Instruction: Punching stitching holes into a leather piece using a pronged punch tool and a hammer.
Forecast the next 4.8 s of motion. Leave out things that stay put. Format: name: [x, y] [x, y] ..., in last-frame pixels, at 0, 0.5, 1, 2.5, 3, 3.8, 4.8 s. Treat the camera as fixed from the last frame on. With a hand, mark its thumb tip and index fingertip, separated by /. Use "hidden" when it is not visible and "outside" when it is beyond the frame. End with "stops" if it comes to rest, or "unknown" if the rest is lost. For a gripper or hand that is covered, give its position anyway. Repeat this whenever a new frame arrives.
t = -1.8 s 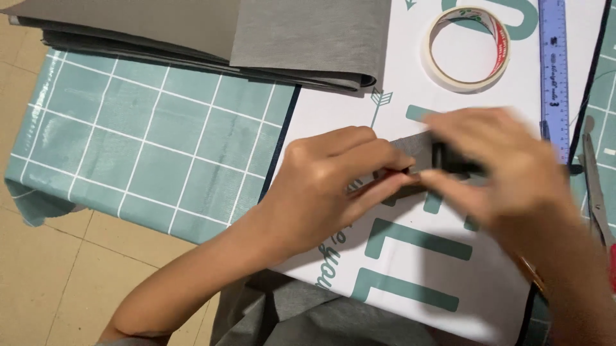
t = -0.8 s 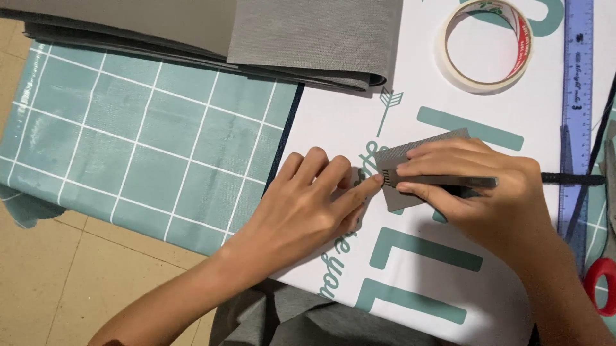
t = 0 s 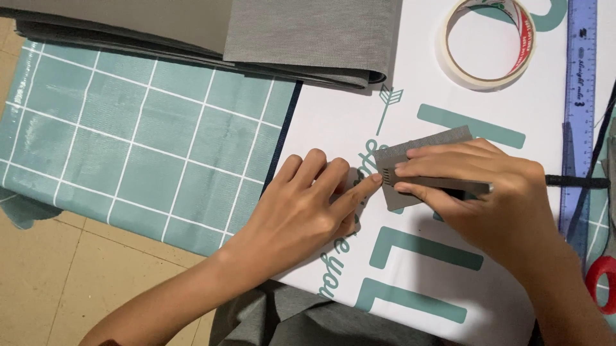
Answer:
metal pronged stitching punch: [438, 183] [435, 189] [432, 183] [403, 193] [414, 190] [401, 185] [406, 183]
small black hammer: [547, 181] [545, 181] [544, 183] [535, 188] [507, 174] [499, 177] [467, 173]
left hand: [344, 198]/[376, 173] [341, 197]/[374, 172] [343, 200]/[371, 174] [415, 206]/[416, 187] [421, 194]/[421, 182] [406, 192]/[402, 183] [408, 189]/[400, 182]
right hand: [395, 189]/[403, 172] [396, 192]/[399, 171] [396, 186]/[401, 171] [414, 187]/[389, 176] [485, 184]/[491, 167] [533, 199]/[513, 174] [522, 209]/[497, 165]

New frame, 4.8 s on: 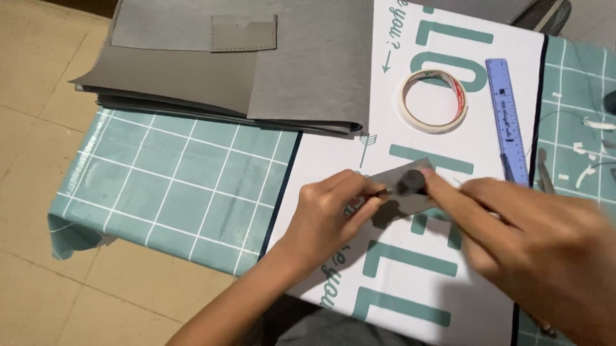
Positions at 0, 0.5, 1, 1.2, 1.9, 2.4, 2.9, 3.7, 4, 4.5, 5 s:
metal pronged stitching punch: [379, 193] [381, 195] [384, 195] [377, 193] [379, 194] [365, 196] [396, 194] [417, 187] [409, 188] [404, 185] [405, 184]
small black hammer: [420, 184] [413, 192] [431, 189] [481, 215] [442, 181] [488, 153] [482, 151] stops
left hand: [381, 198]/[374, 192] [383, 197]/[376, 196] [385, 198]/[378, 196] [383, 197]/[377, 194] [382, 198]/[374, 195] [382, 200]/[382, 186] [358, 219]/[361, 207] [354, 232]/[362, 204] [352, 223]/[355, 199] [362, 231]/[357, 195] [359, 229]/[356, 195]
right hand: [455, 203]/[432, 172] [465, 206]/[442, 182] [487, 202]/[450, 181] [478, 201]/[437, 173] [481, 171]/[444, 159] [439, 178]/[445, 136] [372, 205]/[372, 192] [388, 196]/[385, 187] [380, 194]/[382, 183] stops

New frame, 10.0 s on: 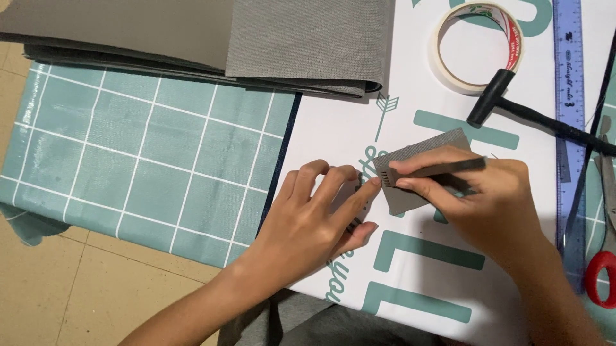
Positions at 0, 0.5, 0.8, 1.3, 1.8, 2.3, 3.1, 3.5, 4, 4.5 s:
metal pronged stitching punch: [434, 170] [429, 175] [430, 176] [431, 178] [429, 180] [425, 175] [420, 184] [405, 183] stops
small black hammer: [537, 117] [537, 117] [537, 117] [537, 117] [537, 117] [537, 117] [548, 119] [587, 135] outside [607, 201]
left hand: [372, 219]/[373, 181] [372, 220]/[374, 182] [372, 220]/[374, 180] [366, 216]/[373, 174] [363, 216]/[375, 177] [360, 199]/[363, 181] [422, 192]/[420, 179] [409, 190]/[401, 186] [404, 190]/[383, 197] [403, 191]/[387, 193]
right hand: [395, 180]/[404, 174] [397, 178]/[405, 180] [398, 180]/[406, 179] [400, 180]/[407, 186] [404, 176]/[402, 186] [407, 176]/[403, 186] [512, 117]/[522, 98] [548, 132]/[537, 95] [537, 147]/[545, 97] [443, 177]/[445, 167]

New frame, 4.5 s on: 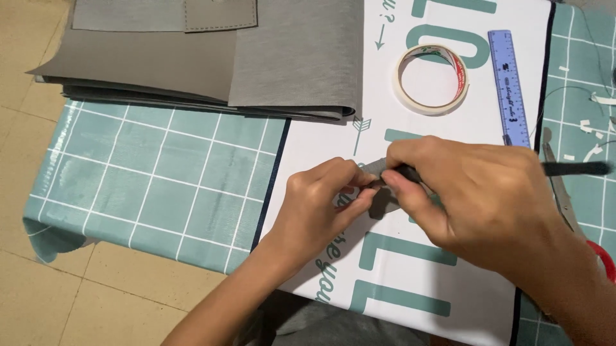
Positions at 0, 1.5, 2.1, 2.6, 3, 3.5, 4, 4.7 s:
metal pronged stitching punch: [373, 183] [375, 179] [374, 174] [376, 182] [391, 175] [396, 175] [394, 180] [394, 183]
small black hammer: [501, 171] [512, 140] [540, 123] [459, 155] [452, 177] [455, 172] [486, 180] [497, 192]
small gray leather piece: [387, 183] [387, 183] [387, 183] [387, 183] [387, 183] [398, 177] [400, 180] [400, 182]
left hand: [374, 188]/[360, 189] [371, 188]/[361, 188] [374, 188]/[362, 184] [384, 190]/[376, 181] [342, 202]/[346, 192] [351, 210]/[356, 183] [349, 214]/[355, 180] [344, 206]/[350, 177]
right hand: [395, 167]/[396, 160] [449, 147]/[446, 173] [421, 147]/[410, 138] [385, 193]/[411, 120] [389, 189]/[384, 173] [381, 183]/[382, 170] [381, 184]/[385, 175] [381, 182]/[383, 182]

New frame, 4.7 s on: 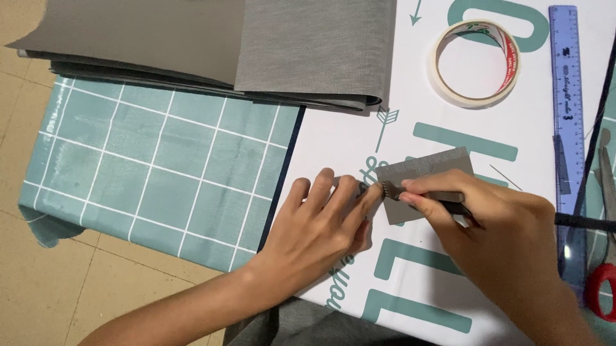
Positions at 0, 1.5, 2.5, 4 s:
metal pronged stitching punch: [424, 194] [403, 192] [398, 189] [395, 199]
small black hammer: [555, 218] [561, 211] [500, 187] [573, 127]
left hand: [362, 213]/[372, 182] [408, 203]/[409, 179] [395, 198]/[391, 197] [395, 177]/[396, 168]
right hand: [409, 191]/[411, 191] [503, 195]/[525, 134] [442, 202]/[452, 179] [390, 196]/[393, 175]

